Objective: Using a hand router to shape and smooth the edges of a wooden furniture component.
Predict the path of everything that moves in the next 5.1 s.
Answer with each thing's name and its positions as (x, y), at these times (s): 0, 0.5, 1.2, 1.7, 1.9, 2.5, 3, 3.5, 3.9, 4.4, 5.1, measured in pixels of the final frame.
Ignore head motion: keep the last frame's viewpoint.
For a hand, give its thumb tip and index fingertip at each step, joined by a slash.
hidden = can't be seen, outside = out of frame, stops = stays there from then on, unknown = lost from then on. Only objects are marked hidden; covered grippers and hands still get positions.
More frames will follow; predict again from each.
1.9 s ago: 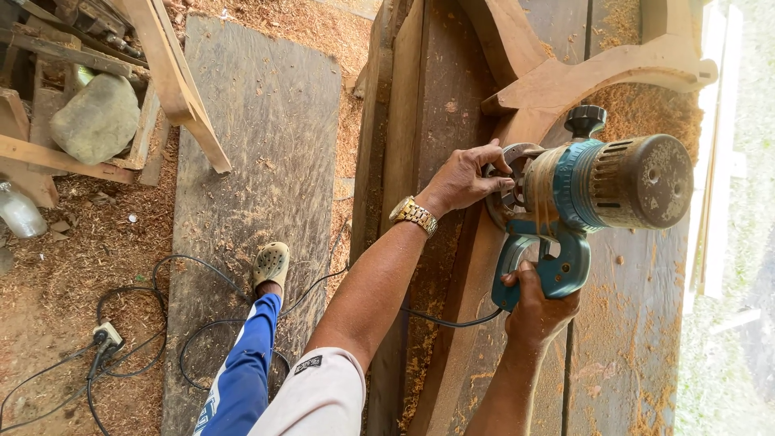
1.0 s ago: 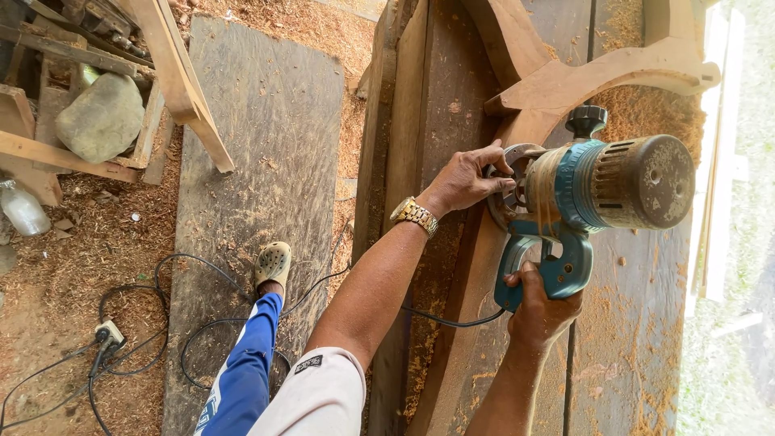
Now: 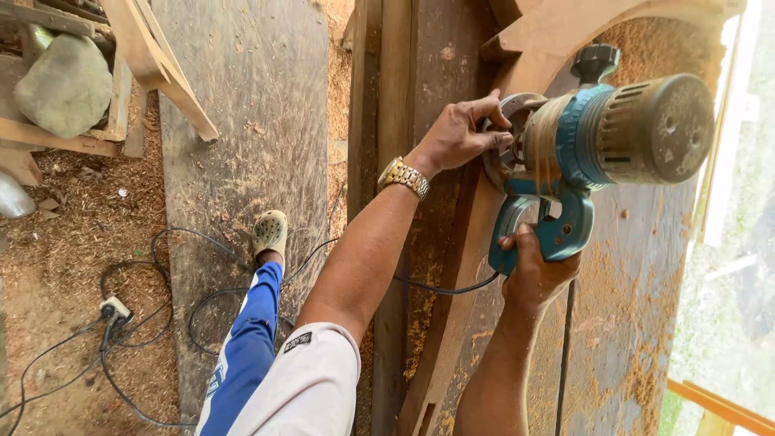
left hand: (509, 141)/(502, 130) (509, 143)/(502, 130) (507, 149)/(502, 136) (508, 144)/(502, 131) (513, 144)/(503, 128) (506, 137)/(489, 106) stops

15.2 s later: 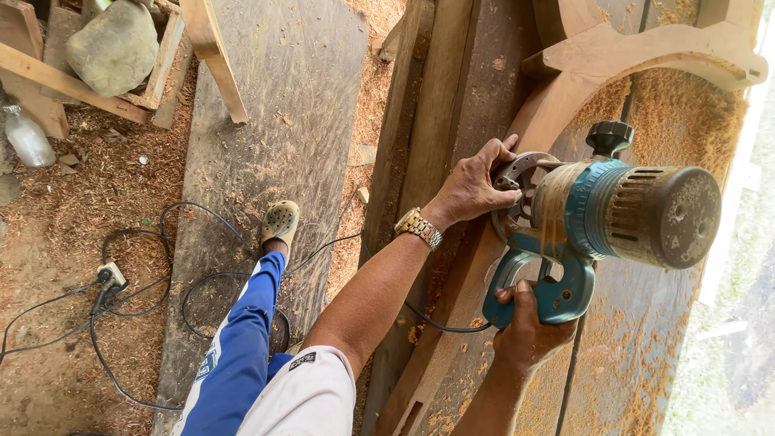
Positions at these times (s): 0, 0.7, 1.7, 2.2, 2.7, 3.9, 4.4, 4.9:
teal electric hand router: (593, 212) (625, 222) (688, 302) (675, 300) (656, 256) (660, 190) (662, 177) (669, 174)
curved branching wooden furniture component: (575, 79) (575, 79) (625, 66) (642, 40) (645, 52) stops
left hand: (517, 192)/(508, 161) (508, 196)/(495, 166) (529, 217)/(558, 172) (549, 193)/(574, 142) (552, 193)/(542, 149) (583, 175)/(573, 153) (583, 166)/(570, 146) (588, 160)/(571, 143)
right hand: (524, 285)/(556, 274) (564, 292)/(596, 283) (625, 355)/(651, 354) (612, 357)/(640, 354) (602, 322)/(625, 317) (590, 265)/(617, 258) (592, 257)/(619, 251) (597, 253)/(614, 249)

